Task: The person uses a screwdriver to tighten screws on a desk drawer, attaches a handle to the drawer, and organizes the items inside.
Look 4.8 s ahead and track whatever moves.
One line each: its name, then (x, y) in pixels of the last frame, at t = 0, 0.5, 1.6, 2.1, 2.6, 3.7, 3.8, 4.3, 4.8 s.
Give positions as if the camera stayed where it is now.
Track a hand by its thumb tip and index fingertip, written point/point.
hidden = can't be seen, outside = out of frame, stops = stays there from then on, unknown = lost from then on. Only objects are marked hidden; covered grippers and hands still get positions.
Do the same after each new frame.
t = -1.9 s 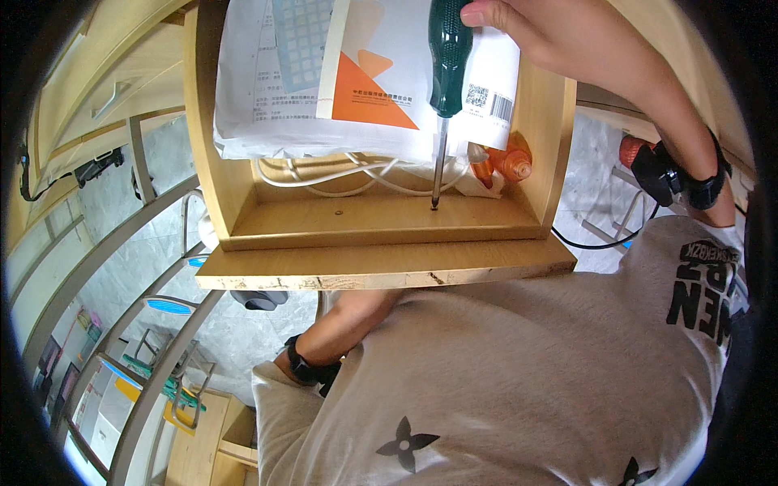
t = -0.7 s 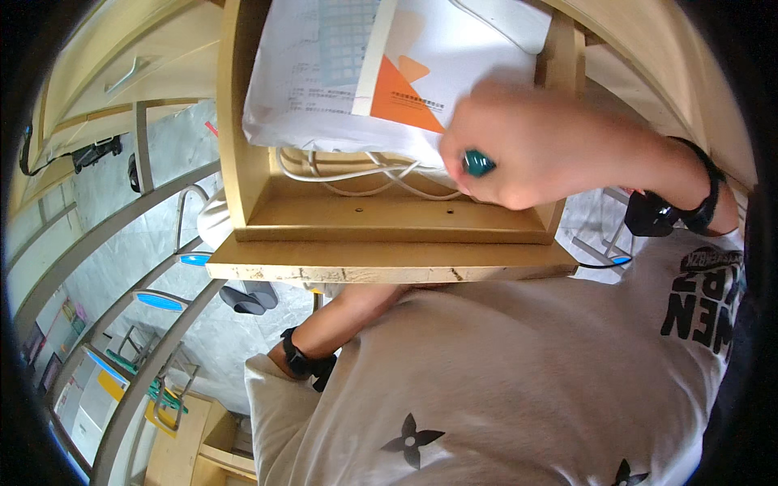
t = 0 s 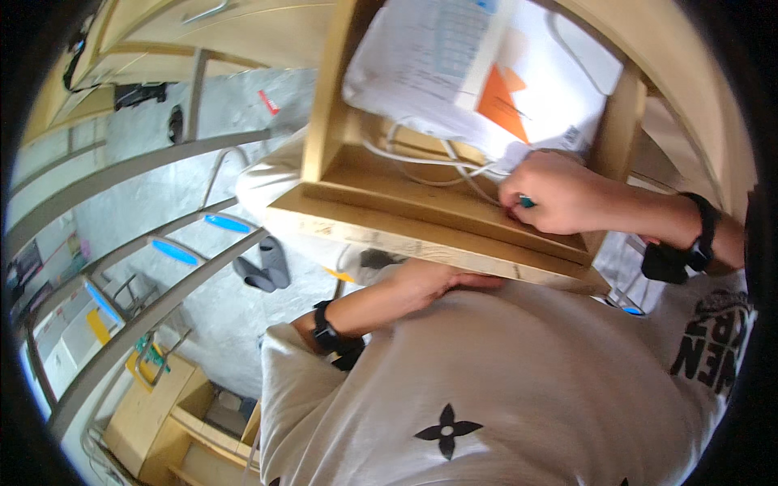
green-handled screwdriver: (526, 202) (528, 192) (516, 197) (518, 201) (521, 199) (579, 121) (606, 136) (571, 129) (557, 128)
left hand: (475, 254)/(493, 243) (489, 247)/(502, 238) (468, 247)/(483, 240) (475, 248)/(489, 241) (476, 248)/(491, 241) (465, 252)/(476, 241) (459, 266)/(463, 248) (457, 256)/(467, 244) unknown
right hand: (526, 208)/(520, 205) (522, 203)/(525, 206) (513, 213)/(509, 208) (516, 210)/(515, 211) (514, 209)/(510, 207) (568, 137)/(560, 121) (618, 73)/(600, 51) (591, 71)/(577, 54) (567, 65)/(553, 36)

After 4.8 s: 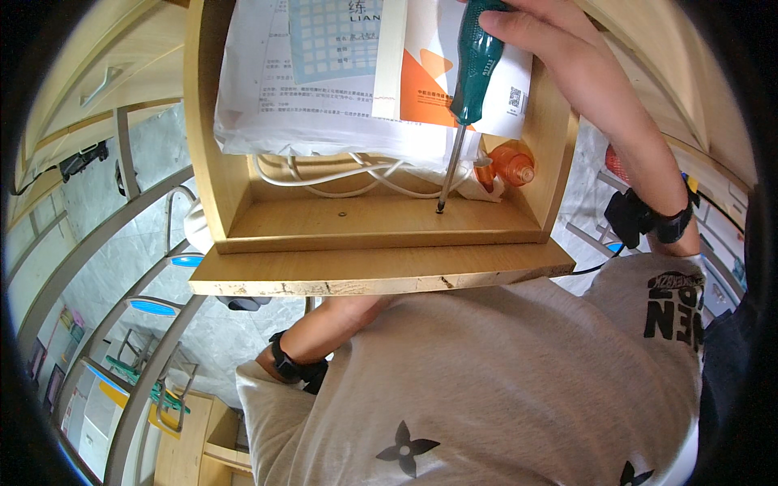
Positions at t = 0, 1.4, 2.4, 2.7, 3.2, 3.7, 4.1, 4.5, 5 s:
green-handled screwdriver: (468, 103) (456, 103) (458, 104) (455, 101) (462, 104) (451, 102) (449, 101) (455, 101) (471, 72)
right hand: (465, 21)/outside (472, 20)/outside (466, 31)/(477, 17) (461, 21)/(449, 1) (453, 26)/(449, 8) (460, 19)/outside (482, 35)/(503, 41) (469, 20)/(489, 17) outside/(485, 8)

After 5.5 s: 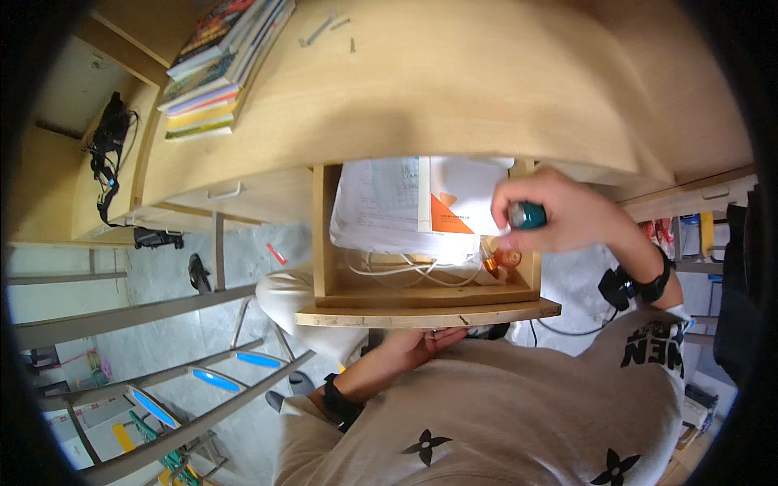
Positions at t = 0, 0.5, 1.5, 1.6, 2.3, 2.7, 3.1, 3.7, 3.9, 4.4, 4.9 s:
green-handled screwdriver: (524, 217) (545, 336) (571, 295) (563, 282) (541, 344) (529, 383) (533, 404) (555, 426) (586, 442) (550, 204) (534, 147)
wide wooden drawer with papers: (425, 249) (418, 292) (423, 273) (417, 291) stops
narrow wooden drawer with small items: hidden hidden (579, 264) (570, 259) (580, 307) (577, 345) (583, 370) stops
silver drawer handle: (319, 29) (319, 29) (319, 29) (319, 29) (319, 29) (319, 29) (319, 29) (319, 29) (319, 29) (319, 29) (321, 105)
metal screw: (340, 23) (340, 23) (340, 23) (340, 23) (340, 23) (340, 23) hidden hidden hidden hidden (255, 206)
metal screw: (353, 45) (353, 45) (353, 45) (353, 45) (353, 45) (353, 45) (353, 45) (373, 146) hidden hidden hidden
left hand: (443, 307)/(457, 305) (449, 311)/(461, 308) (414, 271)/(428, 263) (405, 279)/(419, 270) (303, 160)/(317, 151) (324, 78)/(329, 71) (354, 78)/(351, 74) (365, 116)/(356, 121) (353, 112)/(352, 109) (285, 160)/(294, 159) (282, 186)/(286, 192)
right hand: (507, 243)/(512, 226) (526, 354)/(533, 336) (598, 272)/(595, 270) (591, 262)/(591, 263) (562, 329)/(563, 321) (557, 365)/(555, 357) (560, 388)/(563, 384) (590, 408)/(591, 404) (589, 428)/(595, 417) (529, 204)/(515, 176) (339, 115)/(336, 99)

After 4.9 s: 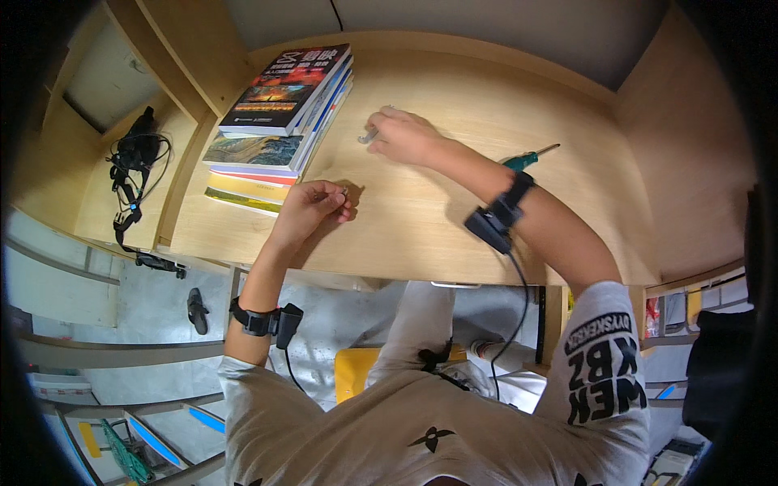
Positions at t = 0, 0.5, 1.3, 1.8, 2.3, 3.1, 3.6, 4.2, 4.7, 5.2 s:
silver drawer handle: (370, 135) (364, 175) (645, 338) (631, 383) (602, 380) (643, 336) (625, 325) (614, 332) (615, 325) (622, 318)
metal screw: (344, 192) (365, 209) (592, 326) (591, 333) (590, 337) (615, 331) (610, 341) (603, 343) (596, 345) (609, 334)
small white roll: (592, 336) (592, 336) (592, 336) (592, 336) (592, 336) (592, 336) (592, 336) (592, 336) (595, 334) (599, 306)
left hand: (344, 194)/(347, 199) (344, 194)/(347, 187) (570, 313)/(570, 313) (599, 336)/(598, 334) (578, 321)/(574, 323) (612, 330)/(608, 335) (583, 339)/(582, 339) (584, 339)/(585, 338) (582, 337)/(582, 339) (576, 345)/(579, 343)
right hand: (383, 143)/(379, 131) (362, 168)/(361, 161) (617, 326)/(614, 324) (625, 371)/(619, 368) (595, 371)/(588, 368) (623, 336)/(629, 327) (624, 335)/(621, 325) (618, 336)/(618, 331) (604, 340)/(602, 339) (615, 328)/(617, 320)

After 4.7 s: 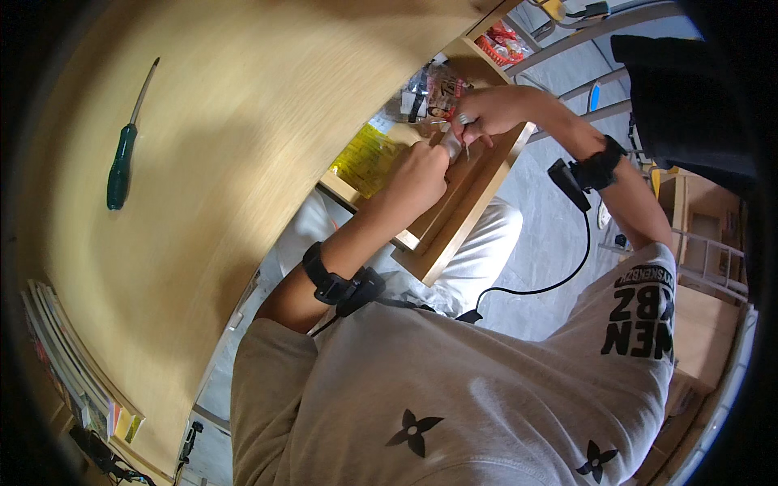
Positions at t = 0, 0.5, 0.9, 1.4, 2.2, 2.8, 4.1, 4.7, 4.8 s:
narrow wooden drawer with small items: (432, 156) (432, 156) (432, 156) (432, 156) (432, 156) (432, 156) (432, 156) (457, 135) (456, 137)
silver drawer handle: (466, 122) (467, 102) (465, 122) (461, 122) (457, 133) (461, 128) (525, 148) (483, 158) (489, 152)
metal screw: (467, 151) (474, 120) (479, 135) (480, 137) (479, 136) (478, 136) hidden hidden hidden
small white roll: (451, 145) (425, 109) stops
right hand: (470, 140)/(468, 137) (474, 111)/(467, 100) (477, 117)/(472, 111) (479, 120)/(470, 111) (474, 128)/(466, 121) (474, 124)/(468, 114) (519, 155)/(517, 142) (489, 172)/(476, 169) (492, 165)/(480, 162)

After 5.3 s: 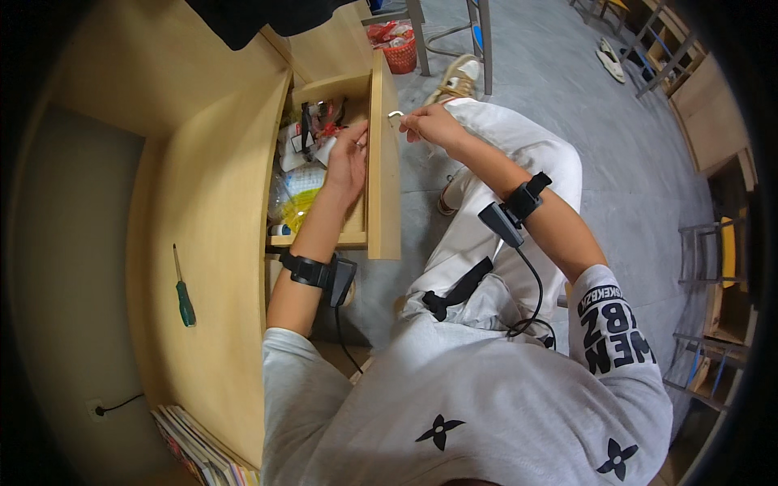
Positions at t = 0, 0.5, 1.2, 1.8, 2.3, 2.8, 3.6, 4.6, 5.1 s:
narrow wooden drawer with small items: (334, 164) (351, 169) stops
silver drawer handle: (400, 117) (428, 143) (418, 146) (419, 139) (415, 135) (420, 165) (418, 162) (413, 167) (412, 165)
left hand: (370, 132)/(380, 120) (376, 127)/(381, 132) (374, 137)/(379, 140) (378, 135)/(378, 140) (378, 136)/(380, 137) (378, 130)/(382, 135) (383, 136)/(383, 140) (384, 134)/(394, 138) (379, 127)/(384, 129)
right hand: (404, 118)/(404, 128) (418, 114)/(412, 115) (414, 140)/(414, 131) (418, 139)/(417, 130) (416, 137)/(416, 130) (412, 134)/(413, 139) (415, 134)/(414, 127) (412, 138)/(409, 132) (409, 136)/(408, 131)

